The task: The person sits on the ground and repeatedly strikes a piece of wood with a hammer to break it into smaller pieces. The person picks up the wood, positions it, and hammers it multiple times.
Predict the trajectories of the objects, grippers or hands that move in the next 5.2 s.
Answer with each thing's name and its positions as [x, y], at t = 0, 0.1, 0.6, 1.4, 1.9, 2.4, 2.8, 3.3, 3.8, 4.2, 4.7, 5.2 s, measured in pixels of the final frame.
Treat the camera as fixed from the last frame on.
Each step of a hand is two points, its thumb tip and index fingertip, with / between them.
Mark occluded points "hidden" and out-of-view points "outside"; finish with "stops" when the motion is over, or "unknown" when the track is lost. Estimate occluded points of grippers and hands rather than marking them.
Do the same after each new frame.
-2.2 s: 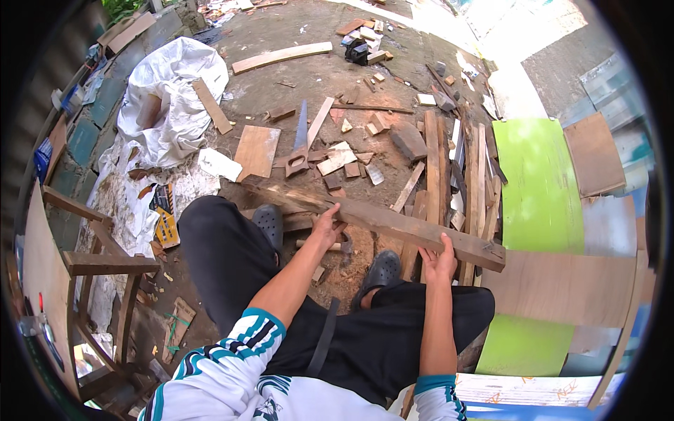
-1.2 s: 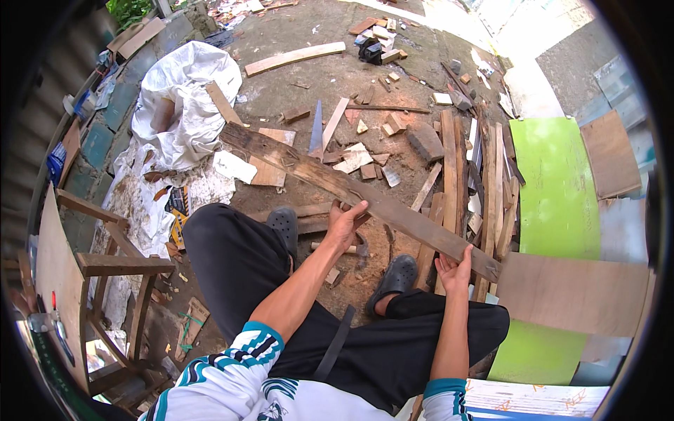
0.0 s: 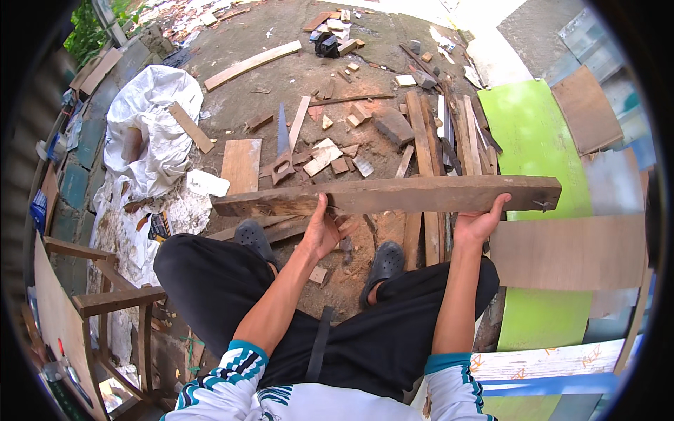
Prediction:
long dark weathered wooden beam: [384, 196] [404, 196] [444, 173] [360, 156] [365, 151] [366, 130] [373, 154] [299, 182] [256, 187] [295, 170] [311, 178] [303, 187]
claw hammer with wooden handle: [339, 246] [339, 246] [339, 246] [339, 246] [339, 246] [339, 246] [339, 246] [339, 246] [330, 239] [366, 224] [424, 207] [411, 199]
left hand: [322, 193]/[343, 194] [338, 198]/[359, 204] [355, 178]/[367, 185] [386, 189]/[349, 164] [382, 195]/[359, 165] [389, 155]/[360, 127] [403, 141]/[369, 109] [316, 152]/[283, 145] [265, 159]/[235, 164] [312, 147]/[279, 142] [326, 152]/[291, 147] [310, 153]/[282, 156]
right hand: [510, 197]/[495, 181] [527, 195]/[513, 179] [480, 111]/[468, 111] [339, 87]/[373, 91] [360, 144]/[392, 118] [411, 196]/[419, 191] [386, 209]/[392, 207] [363, 257]/[370, 253] [331, 242]/[326, 251] [369, 231]/[364, 233] [433, 209]/[415, 201] [404, 205]/[402, 206]

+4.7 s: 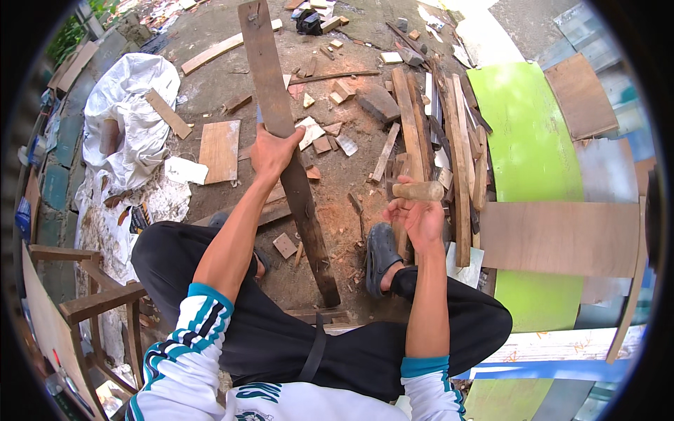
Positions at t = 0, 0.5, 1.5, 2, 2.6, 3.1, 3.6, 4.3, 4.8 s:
long dark weathered wooden beam: [286, 158] [279, 168] [322, 250] [320, 245] stops
claw hammer with wooden handle: [411, 191] [396, 187] [374, 208] [333, 214] [293, 186] [290, 183] [290, 187] [295, 198] [294, 195]
left hand: [301, 129]/[265, 126] [286, 132]/[256, 136] [317, 242]/[297, 243] [294, 214]/[282, 206] [287, 201]/[297, 212] [295, 212]/[294, 208] [292, 202]/[300, 211] [292, 202]/[295, 209] [291, 208]/[292, 210]
right hand: [419, 189]/[399, 180] [388, 185]/[385, 186] [369, 207]/[372, 210] [339, 209]/[340, 217] [285, 177]/[292, 182] [278, 176]/[289, 183] [281, 183]/[291, 193] [301, 190]/[301, 204] [295, 184]/[301, 203]

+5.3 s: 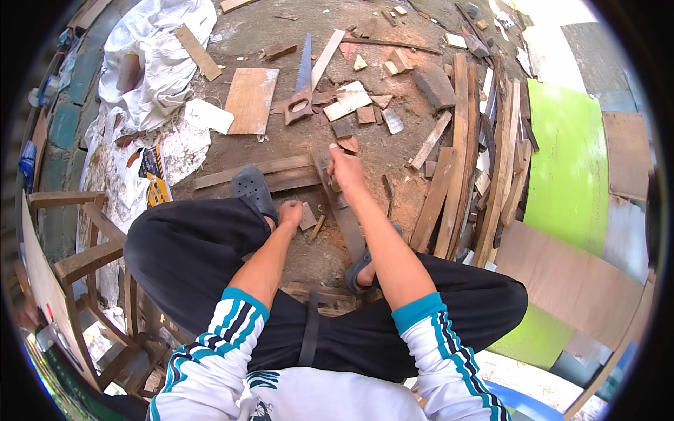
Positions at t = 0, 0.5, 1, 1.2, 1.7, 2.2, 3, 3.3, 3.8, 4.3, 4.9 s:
claw hammer with wooden handle: [336, 174] [333, 174] [336, 181] [336, 181] [336, 181] [328, 169] [339, 157] [334, 156] [332, 164] [330, 191] [392, 223]
small dark wooden block: [341, 128] [341, 128] [341, 128] [341, 128] [346, 130] [368, 188] [350, 181] [333, 173] stops
left hand: [300, 203]/[296, 203] [309, 230]/[298, 205] [308, 192]/[300, 186] [316, 175]/[311, 169] [319, 178]/[318, 170] [331, 154]/[325, 155] [342, 130]/[333, 136] [339, 133]/[328, 134] [305, 153]/[318, 163] [313, 176]/[323, 184] [328, 182]/[330, 185]
right hand: [331, 145]/[328, 168] [320, 168]/[329, 175] [386, 194]/[400, 188] [374, 174]/[387, 167] [341, 143]/[357, 126] [364, 199]/[378, 181] [351, 191]/[351, 172] [355, 157]/[353, 150] [323, 114]/[325, 132] [341, 171]/[341, 185] [438, 204]/[429, 224]

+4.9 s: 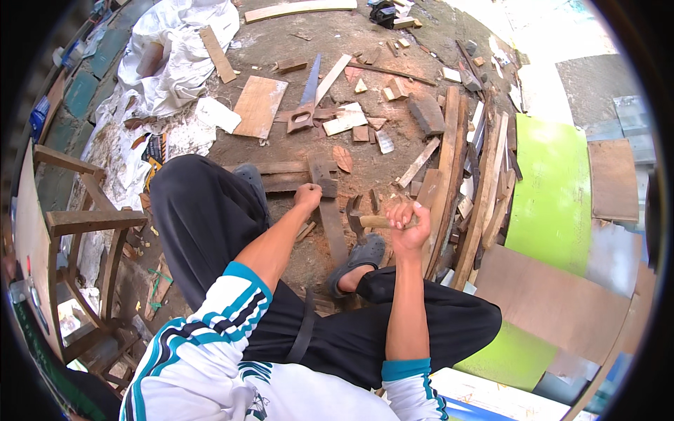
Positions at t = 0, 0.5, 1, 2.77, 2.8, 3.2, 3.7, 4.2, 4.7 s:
claw hammer with wooden handle: [376, 221] [379, 233] [345, 203] [330, 176] [329, 175] [327, 179] [329, 177] [326, 177] [323, 178]
light brown wooden plank: [423, 200] [423, 200] [423, 200] [423, 200] [423, 200] [423, 200] [423, 200] [423, 200] [413, 220]
left hand: [319, 189]/[320, 193] [325, 200]/[320, 199] [316, 193]/[311, 185] [337, 170]/[345, 175] [337, 167]/[344, 172] [332, 173]/[330, 178] [335, 171]/[343, 185] [314, 160]/[333, 174] [337, 175]/[330, 181]
right hand: [419, 204]/[410, 223] [414, 216]/[402, 237] [361, 174]/[356, 190] [334, 150]/[332, 167] [333, 150]/[330, 167] [328, 155]/[328, 169] [335, 156]/[328, 169] [373, 192]/[377, 192] [388, 254]/[404, 255]

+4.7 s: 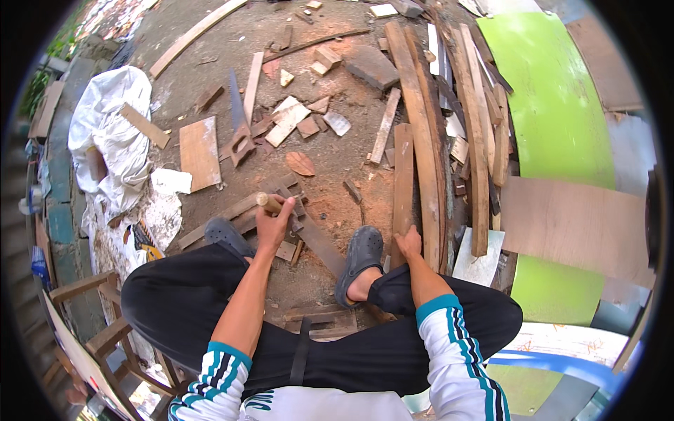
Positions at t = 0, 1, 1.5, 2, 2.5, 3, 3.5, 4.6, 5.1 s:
claw hammer with wooden handle: [276, 207] [300, 200] [303, 204] [301, 207] [302, 212] [295, 208] [304, 206] [305, 219] [308, 236]
light brown wooden plank: [402, 192] [318, 104] [285, 105] [273, 142] [285, 182] [339, 163] [330, 174] [270, 147] [287, 205]
left hand: [287, 199]/[285, 205] [312, 199]/[308, 197] [310, 201]/[304, 204] [308, 205]/[300, 210] [309, 208]/[301, 213] [271, 211]/[291, 207] [294, 198]/[298, 198] [301, 206]/[299, 209] [297, 216]/[298, 217]
right hand: [393, 235]/[410, 227] [343, 141]/[352, 115] [337, 147]/[335, 120] [343, 166]/[333, 139] [345, 168]/[331, 137] [371, 193]/[379, 169] [366, 206]/[375, 177] [339, 174]/[323, 142] [349, 185]/[323, 153]

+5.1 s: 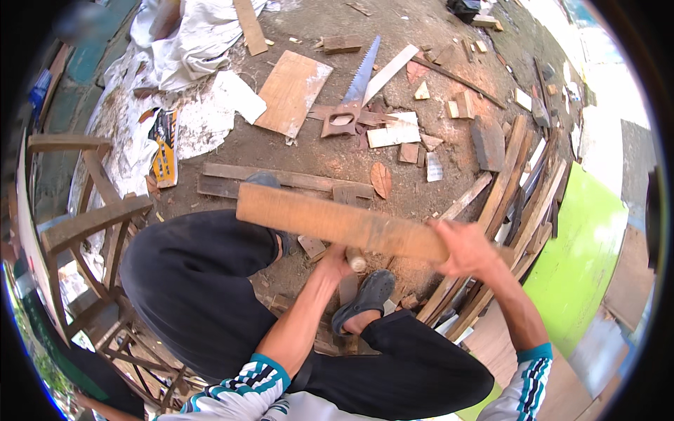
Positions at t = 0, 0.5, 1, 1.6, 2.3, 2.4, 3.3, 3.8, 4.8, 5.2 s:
claw hammer with wooden handle: [355, 257] [347, 254] [347, 258] [347, 266] [346, 289] [341, 307] [366, 261] [398, 263] [357, 281] [352, 277]
light brown wooden plank: [369, 229] [379, 170] [398, 161] [378, 224] [366, 280] [378, 301] [420, 251] [433, 285] stops
bent metal nail: hidden hidden hidden hidden hidden hidden [403, 247] [458, 290] [432, 326] [431, 315]
left hand: [357, 232]/[356, 234] [354, 233]/[356, 238] [354, 236]/[350, 240] [353, 240]/[349, 245] [353, 256]/[348, 262] [359, 275]/[355, 279] [371, 276]/[369, 269] [396, 279]/[398, 256] [381, 282]/[371, 279] [374, 276]/[363, 277]
right hand: [437, 257]/[435, 213] [431, 239]/[442, 199] [430, 261]/[445, 220] [436, 272]/[445, 232] [422, 305]/[423, 273] [421, 316]/[417, 288] [423, 268]/[433, 263] [461, 297]/[451, 284] [442, 331]/[436, 313] [431, 323]/[437, 299]

